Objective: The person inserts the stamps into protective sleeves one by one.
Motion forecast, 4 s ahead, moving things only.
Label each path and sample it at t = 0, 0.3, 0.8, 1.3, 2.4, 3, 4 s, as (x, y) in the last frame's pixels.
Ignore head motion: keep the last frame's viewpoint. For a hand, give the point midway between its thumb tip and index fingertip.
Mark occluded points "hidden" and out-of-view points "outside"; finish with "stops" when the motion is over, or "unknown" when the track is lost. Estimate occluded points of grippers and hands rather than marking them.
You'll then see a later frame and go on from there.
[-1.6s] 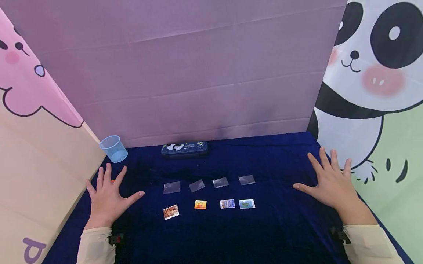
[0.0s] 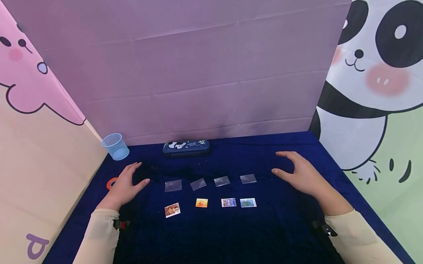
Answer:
clear plastic sleeve: (173, 186) (173, 186) (173, 186) (173, 186) (173, 185) (167, 185) (146, 178)
left hand: (156, 169) (159, 169) (164, 169) (170, 176) (177, 182) (170, 183) (150, 178)
right hand: (280, 160) (269, 161) (252, 165) (235, 169) (220, 175) (211, 179) (193, 193)

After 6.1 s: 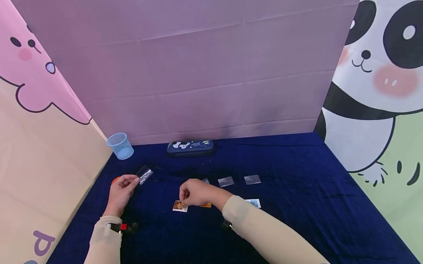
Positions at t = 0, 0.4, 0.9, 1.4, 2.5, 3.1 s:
brown stamp with white border: (180, 206) (193, 198) (206, 182) (214, 171) (230, 154) (228, 152)
clear plastic sleeve: (144, 175) (141, 173) (147, 166) (163, 154) (195, 152) (201, 154)
left hand: (150, 176) (147, 174) (151, 165) (166, 154) (196, 149) (202, 152)
right hand: (192, 200) (200, 193) (213, 178) (224, 167) (241, 150) (239, 150)

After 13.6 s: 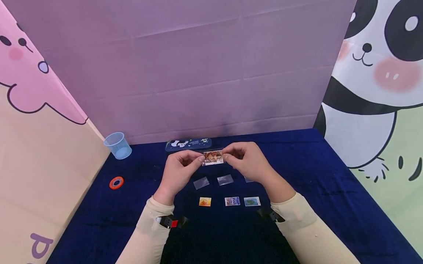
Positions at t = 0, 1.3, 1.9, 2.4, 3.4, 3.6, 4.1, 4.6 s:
brown stamp with white border: (213, 158) (213, 159) (213, 159) (213, 159) (210, 158) (207, 156) (194, 152) (180, 150)
clear plastic sleeve: (213, 158) (213, 159) (213, 159) (213, 159) (211, 158) (208, 156) (195, 152) (181, 150)
left hand: (212, 157) (213, 157) (214, 158) (213, 157) (211, 156) (208, 155) (196, 151) (183, 150)
right hand: (230, 155) (230, 157) (231, 157) (231, 157) (228, 156) (228, 155) (225, 162) (223, 167)

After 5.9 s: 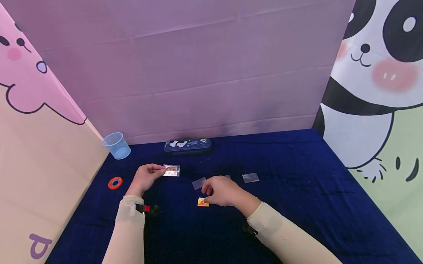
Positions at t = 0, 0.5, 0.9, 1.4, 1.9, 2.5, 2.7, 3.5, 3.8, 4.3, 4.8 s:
yellow-orange stamp: (204, 202) (204, 202) (204, 202) (205, 203) (204, 203) (205, 202) (205, 202) (215, 165) (222, 157) (233, 147) (241, 142)
left hand: (174, 168) (175, 176) (175, 176) (174, 176) (174, 175) (174, 175) (173, 173) (187, 162) (200, 167) (211, 178) (211, 179)
right hand: (212, 195) (213, 199) (213, 199) (215, 200) (215, 201) (216, 201) (216, 199) (225, 161) (233, 154) (244, 144) (251, 139)

